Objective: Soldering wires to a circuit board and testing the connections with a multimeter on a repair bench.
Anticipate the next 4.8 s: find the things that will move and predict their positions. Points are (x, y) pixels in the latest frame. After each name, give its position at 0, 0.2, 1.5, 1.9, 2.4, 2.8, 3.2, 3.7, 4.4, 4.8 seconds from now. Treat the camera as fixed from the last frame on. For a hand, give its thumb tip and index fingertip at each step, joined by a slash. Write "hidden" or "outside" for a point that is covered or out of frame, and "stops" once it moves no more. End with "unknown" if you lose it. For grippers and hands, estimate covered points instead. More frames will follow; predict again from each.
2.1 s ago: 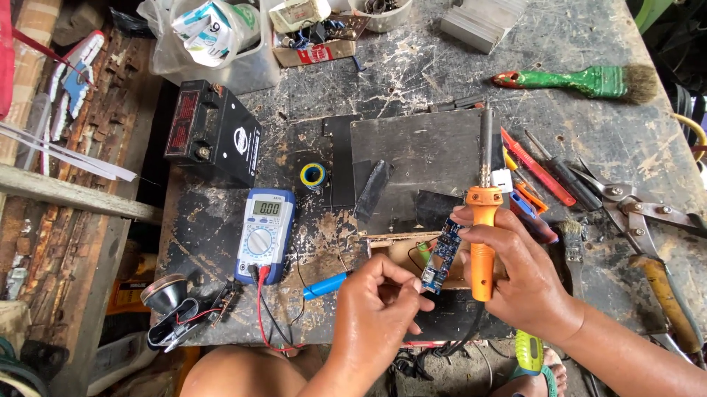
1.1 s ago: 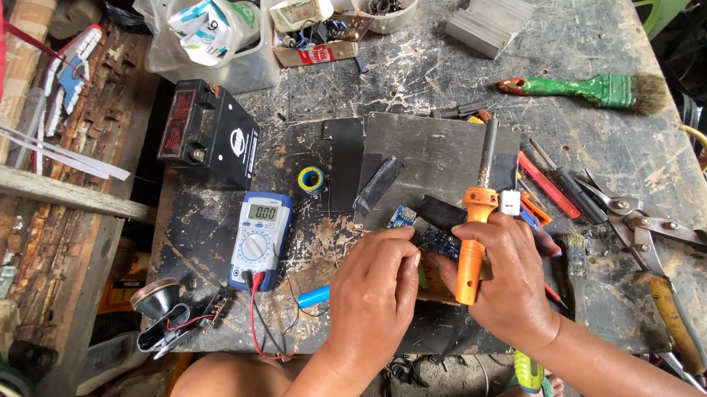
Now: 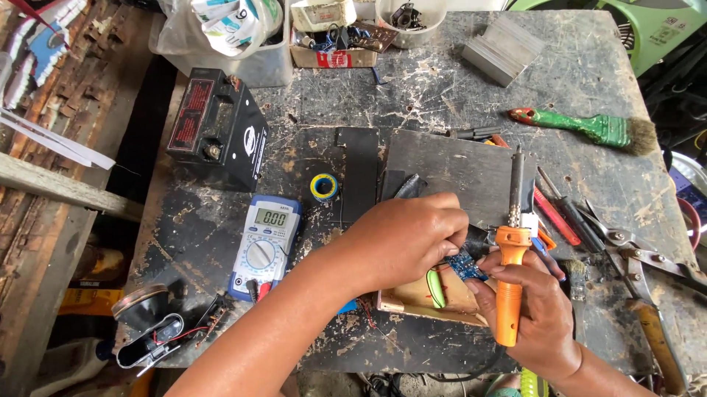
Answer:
orange soldering iron: (513, 246) (510, 248) (519, 235) (506, 228) (508, 230) (563, 241) (656, 257) (624, 290) (600, 283) (604, 292)
blue circuit board: (463, 264) (460, 265) (458, 272) (452, 269) (453, 271) (461, 277) (468, 275) (470, 277) (458, 276) (460, 279)
left hand: (446, 251)/(446, 249) (445, 245)/(442, 245) (442, 247)/(437, 256) (440, 238)/(441, 255) (439, 241)/(438, 255) (433, 244)/(430, 259) (430, 244)/(431, 255) (429, 245)/(432, 248) (430, 239)/(431, 241) (420, 244)/(420, 253)
right hand: (473, 292)/(499, 271) (474, 296)/(496, 271) (481, 283)/(505, 256) (472, 277)/(493, 253) (472, 279)/(490, 254) (532, 282)/(554, 261) outside/(694, 266) (687, 308)/(666, 285) (663, 298)/(639, 274) (670, 309)/(642, 287)

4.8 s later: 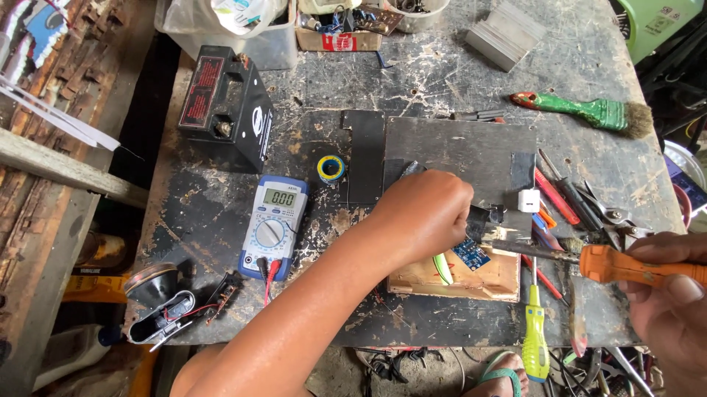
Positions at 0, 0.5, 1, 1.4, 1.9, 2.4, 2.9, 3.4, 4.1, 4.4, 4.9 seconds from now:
orange soldering iron: (606, 265) (601, 267) (590, 268) (578, 266) (573, 267) (570, 265) (570, 265) (616, 241) (617, 245) (636, 230) (643, 214)
left hand: (430, 221)/(432, 227) (435, 219)/(443, 235) (431, 220)/(435, 232) (432, 219)/(439, 233) (433, 221)/(440, 236) (436, 220)/(444, 236) stops
right hand: (671, 277)/(644, 259) (661, 279)/(637, 259) (645, 283)/(626, 259) (626, 280)/(610, 254) (618, 282)/(601, 254) (612, 281)/(597, 255) (608, 281)/(596, 255) (664, 268)/(647, 239) (648, 271)/(648, 248) (667, 259)/(672, 233) (657, 241)/(670, 224)

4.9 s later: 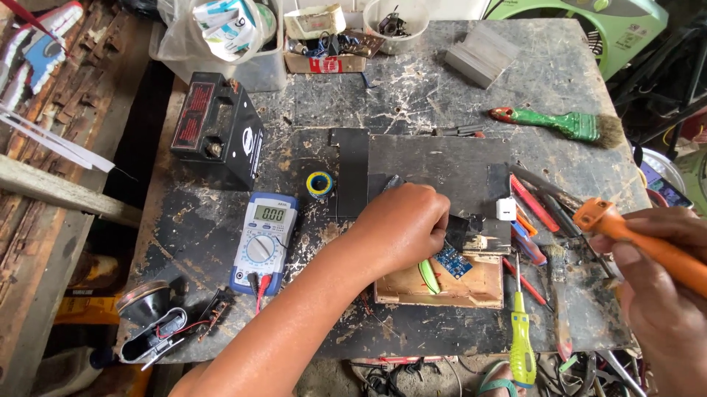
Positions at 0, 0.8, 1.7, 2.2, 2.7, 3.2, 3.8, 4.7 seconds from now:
orange soldering iron: (606, 221) (561, 267) (552, 267) stops
right hand: (621, 245)/(631, 229) (593, 282)/(586, 260) (582, 279)/(575, 261) (577, 282)/(569, 264) stops

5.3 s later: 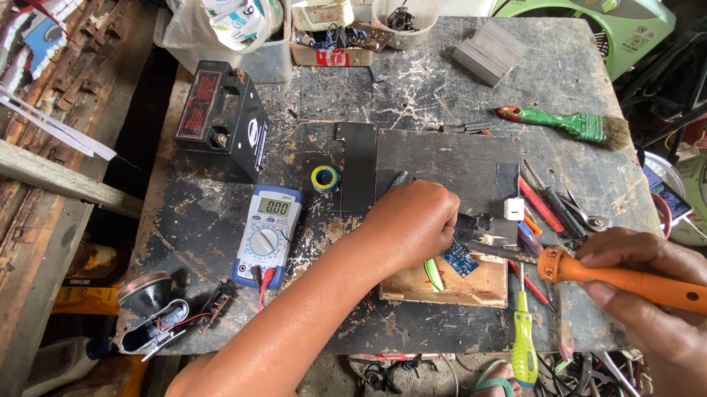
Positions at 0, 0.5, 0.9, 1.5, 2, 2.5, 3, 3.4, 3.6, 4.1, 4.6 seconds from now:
orange soldering iron: (564, 267) (559, 267) (559, 268) (570, 264) (629, 209) (519, 235) (504, 239) (510, 244) (506, 247) stops
left hand: (425, 228)/(430, 244) (429, 225)/(436, 242) (428, 226)/(434, 242) (428, 226)/(435, 243) (435, 226)/(438, 240) (441, 228)/(440, 238) (436, 231)/(440, 240) (438, 233)/(444, 239) (441, 232)/(443, 241) stops
right hand: (597, 283)/(588, 263) (588, 280)/(582, 261) (587, 281)/(581, 261) (600, 279)/(595, 261) (625, 260)/(652, 217) (486, 280)/(509, 257) (467, 284)/(493, 258) (471, 278)/(500, 261) (472, 278)/(500, 263) (478, 274)/(502, 262) (468, 281)/(493, 259)

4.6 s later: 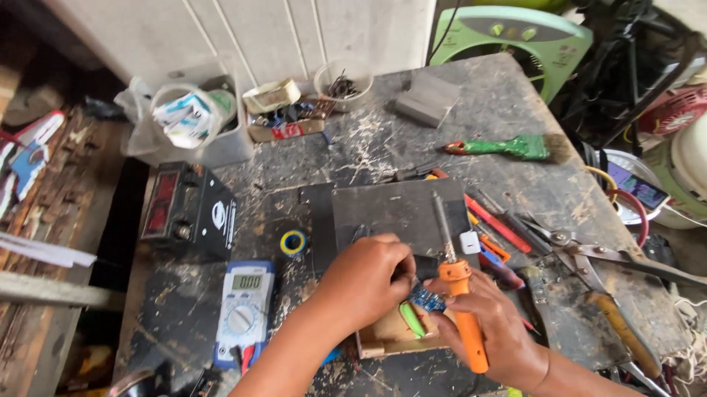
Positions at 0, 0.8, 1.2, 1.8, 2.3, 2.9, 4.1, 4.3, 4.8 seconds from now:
orange soldering iron: (458, 285) (453, 284) (457, 280) (542, 260) (506, 278) stops
left hand: (403, 278)/(406, 284) (396, 281)/(399, 282) (398, 279)/(397, 285) (399, 271)/(394, 287) (399, 271)/(396, 287) (394, 271)/(391, 287) (391, 272)/(389, 287) stops
right hand: (435, 324)/(447, 300) (436, 325)/(439, 304) (439, 323)/(444, 302) (585, 267)/(568, 252) (538, 281)/(518, 264) (538, 280)/(518, 264) (535, 281)/(515, 265) stops

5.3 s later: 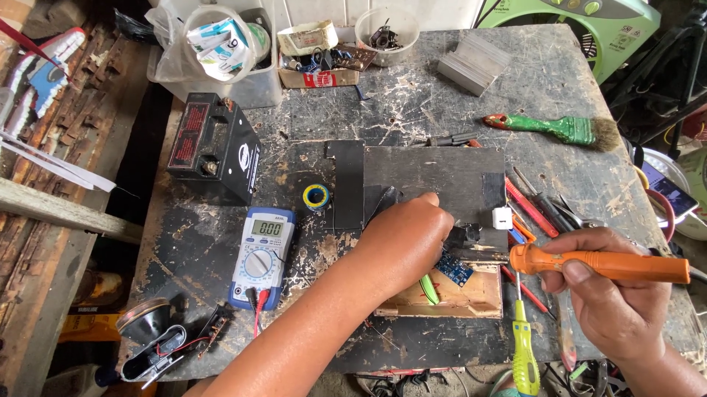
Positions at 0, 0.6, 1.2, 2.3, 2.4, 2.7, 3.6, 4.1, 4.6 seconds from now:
orange soldering iron: (537, 260) (536, 260) (563, 252) (616, 231) (627, 212) (568, 124) (511, 116) stops
metal tin snips: (580, 221) (580, 221) (580, 221) (580, 221) (580, 221) (580, 221) (580, 221) (676, 284) (673, 310)
left hand: (416, 237)/(416, 248) (414, 239)/(417, 251) (419, 238)/(417, 249) (436, 240)/(433, 252) (435, 241)/(432, 250) (436, 237)/(429, 254) stops
right hand: (572, 265)/(552, 247) (572, 264)/(552, 247) (606, 255)/(583, 243) (646, 246)/(630, 224) (640, 233)/(637, 210) (560, 168)/(548, 129) (606, 290)/(636, 227) (650, 316)/(673, 251) (691, 360)/(680, 276)

